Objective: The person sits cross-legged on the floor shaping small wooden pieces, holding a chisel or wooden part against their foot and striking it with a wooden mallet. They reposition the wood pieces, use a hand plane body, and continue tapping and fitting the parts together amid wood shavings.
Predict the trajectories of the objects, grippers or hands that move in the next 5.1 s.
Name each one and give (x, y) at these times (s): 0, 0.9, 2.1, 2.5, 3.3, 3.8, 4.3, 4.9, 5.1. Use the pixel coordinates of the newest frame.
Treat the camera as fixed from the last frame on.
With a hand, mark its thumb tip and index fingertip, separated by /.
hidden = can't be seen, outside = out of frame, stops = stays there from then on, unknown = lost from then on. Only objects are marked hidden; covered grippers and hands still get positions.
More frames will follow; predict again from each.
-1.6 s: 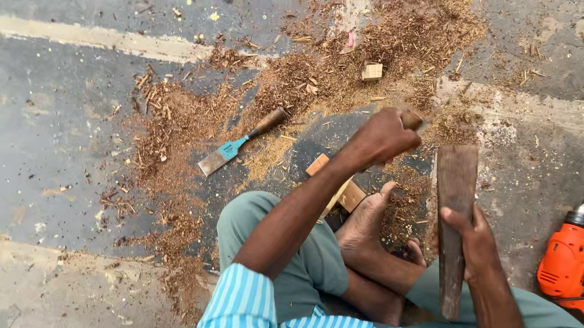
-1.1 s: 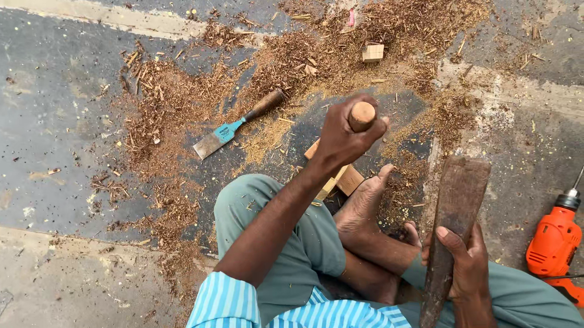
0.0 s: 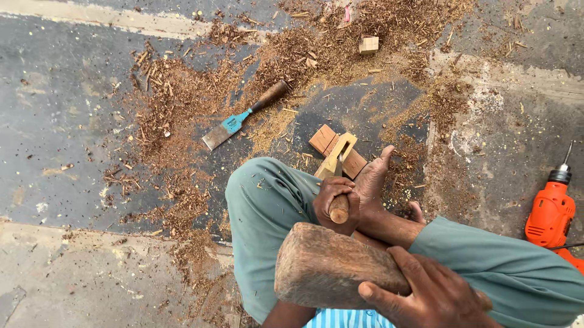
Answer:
dark wooden mallet: (360, 273) (346, 264) (355, 255) (366, 250) (433, 234) (432, 229) (438, 149) (427, 217) (422, 212)
narrow chisel with brown wooden handle: (339, 199) (326, 198) (330, 188) (334, 183) (359, 119) (358, 109) (374, 131) (402, 99) (388, 65)
left hand: (353, 195)/(346, 191) (343, 200)/(334, 197) (345, 190)/(337, 189) (349, 187)/(342, 184) (390, 119)/(379, 118) (380, 107)/(372, 105) (397, 133)/(393, 124) (412, 105)/(406, 102) (402, 74)/(399, 64)
right hand: (387, 291)/(364, 268) (359, 281)/(322, 268) (362, 278)/(330, 258) (374, 278)/(352, 250) (422, 241)/(456, 216) (416, 240)/(453, 212) (446, 183)/(485, 151) (421, 220)/(444, 200) (414, 212)/(439, 196)

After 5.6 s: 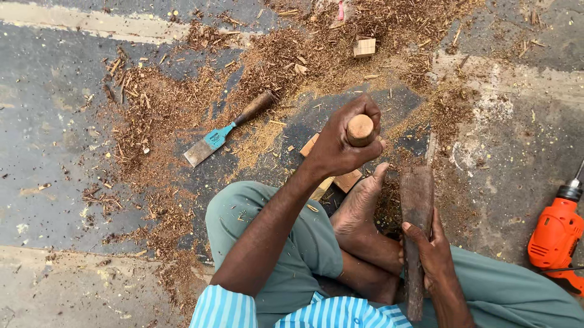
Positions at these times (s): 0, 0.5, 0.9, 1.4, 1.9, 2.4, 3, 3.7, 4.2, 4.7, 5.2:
dark wooden mallet: (416, 232) (416, 234) (422, 239) (425, 236) (414, 229) (411, 228) outside (330, 324) (327, 305) (352, 269) (337, 315)
narrow chisel with brown wooden handle: (356, 138) (345, 179) (376, 101) (396, 49) (341, 100) (316, 155) (300, 212) (313, 216) (318, 213) (325, 195) (302, 208)
left hand: (388, 143)/(383, 123) (371, 167)/(360, 170) (393, 104)/(388, 102) (403, 69)/(395, 63) (368, 101)/(356, 108) (345, 155)/(331, 142) (319, 204)/(311, 205) (330, 206)/(324, 206) (334, 209)/(327, 209) (337, 203)/(333, 203) (318, 208)/(309, 207)
right hand: (406, 226)/(427, 206) (404, 229)/(435, 206) (413, 237)/(438, 209) (414, 233)/(432, 211) (405, 221)/(421, 207) (400, 227)/(417, 203) outside/(334, 327) outside/(341, 317) (340, 312)/(320, 282) (356, 294)/(340, 255) (365, 324)/(362, 307)

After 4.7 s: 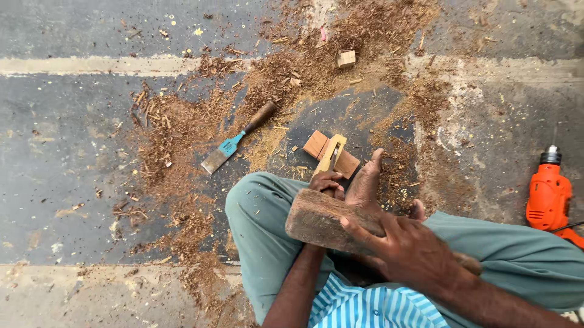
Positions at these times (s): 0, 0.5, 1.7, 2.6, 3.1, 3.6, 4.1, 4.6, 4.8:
dark wooden mallet: (360, 232) (353, 280) (366, 225) (393, 213) (416, 192) (416, 192) (415, 210) (452, 188) (475, 176)
narrow chisel with brown wooden handle: (328, 178) (309, 187) (330, 179) (311, 179) (296, 155) (303, 172) (339, 117) stops
left hand: (340, 184)/(336, 184) (323, 187)/(315, 185) (347, 192)/(339, 197) (329, 172)/(321, 172) (331, 161)/(320, 156) (335, 171)/(327, 166) (370, 107)/(356, 118) (366, 107)/(354, 106) (365, 100)/(352, 103)
right hand: (369, 263)/(349, 226) (383, 295)/(377, 272) (369, 259)/(351, 221) (386, 241)/(425, 194) (342, 168)/(348, 142) (335, 173)/(341, 151) (403, 216)/(432, 184) (440, 206)/(460, 168) (458, 209)/(474, 170)

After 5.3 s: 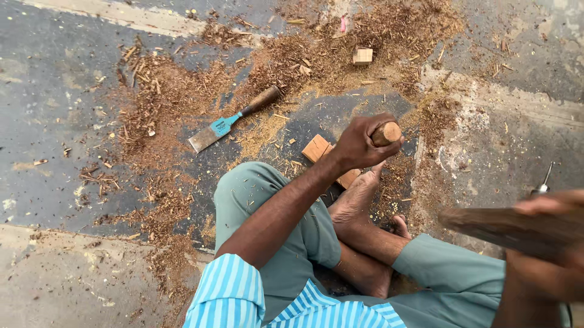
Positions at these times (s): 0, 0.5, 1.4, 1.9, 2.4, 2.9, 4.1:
dark wooden mallet: (538, 232) (446, 233) (491, 249) (456, 234) (411, 235) (442, 228) (520, 93)
narrow chisel with brown wooden handle: (376, 139) (383, 103) (382, 164) (344, 145) (356, 114) (364, 137) (379, 115)
left hand: (402, 148)/(394, 136) (400, 102)/(402, 103) (406, 168)/(401, 157) (369, 143)/(358, 149) (395, 118)/(382, 100) (392, 140)/(384, 135) (395, 117)/(392, 111)
right hand: (525, 233)/(581, 168) (430, 236)/(469, 208) (466, 261)/(497, 241) (435, 240)/(490, 210) (401, 241)/(433, 218) (427, 245)/(463, 213) (509, 92)/(509, 83)

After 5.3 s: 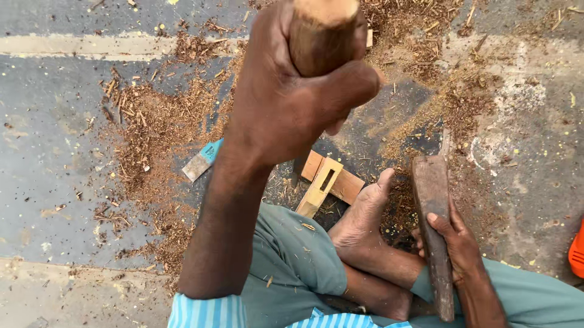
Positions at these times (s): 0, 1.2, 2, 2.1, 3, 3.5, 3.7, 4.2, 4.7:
dark wooden mallet: (434, 226) (474, 197) (417, 227) stops
narrow chisel with brown wooden handle: (317, 68) (354, 167) (380, 205) (410, 190) (428, 210) (435, 208) (449, 212) (477, 214) (495, 189)
long yellow wooden piece with slots: (314, 197) (314, 197) (314, 197) (314, 197) (274, 182) (288, 192) (266, 208) (271, 204) (290, 183)
left hand: (377, 91)/(358, 79) (380, 182)/(374, 173) (370, 232)/(350, 186) (229, 203)/(213, 178) (272, 234)/(260, 198) (284, 226)/(270, 198) (291, 226)/(278, 199) (292, 212)/(273, 192) (292, 192)/(276, 176)
right hand: (430, 218)/(442, 195) (425, 252)/(485, 182) (386, 232)/(385, 211) (395, 211)/(395, 209) (412, 221)/(412, 222) (417, 222)/(418, 222) (430, 226)/(431, 224) (457, 224)/(456, 231) (485, 183)/(479, 209)

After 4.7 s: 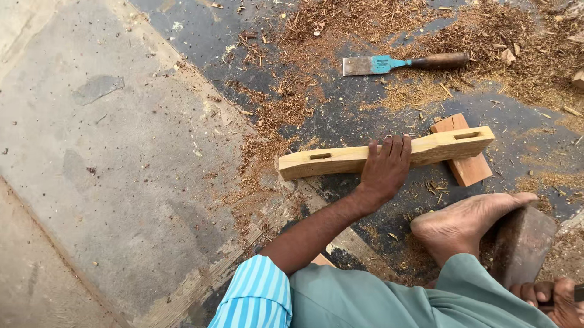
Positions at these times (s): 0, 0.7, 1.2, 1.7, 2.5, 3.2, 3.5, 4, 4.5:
narrow chisel with brown wooden handle: (573, 294) outside outside (581, 293) (565, 313) (554, 325) (556, 294) (549, 288) (544, 291)
long yellow wooden piece with slots: (387, 155) (390, 177) (374, 185) (361, 174) (352, 187) (353, 197) (361, 195) (325, 199) (320, 135)
left hand: (400, 160)/(404, 135) (409, 178)/(411, 160) (396, 187)/(407, 168) (386, 181)/(391, 160) (379, 193)/(388, 170) (374, 201)/(385, 176) (387, 199)/(401, 171) (352, 213)/(352, 193) (334, 142)/(336, 121)
right hand: (566, 283)/(540, 300) (568, 283)/(553, 303) (559, 287)/(542, 301) (553, 288)/(544, 293) (533, 309)/(520, 319) (513, 316)/outside (519, 292)/(513, 291) (519, 281)/(515, 285) (516, 283)/(513, 285)

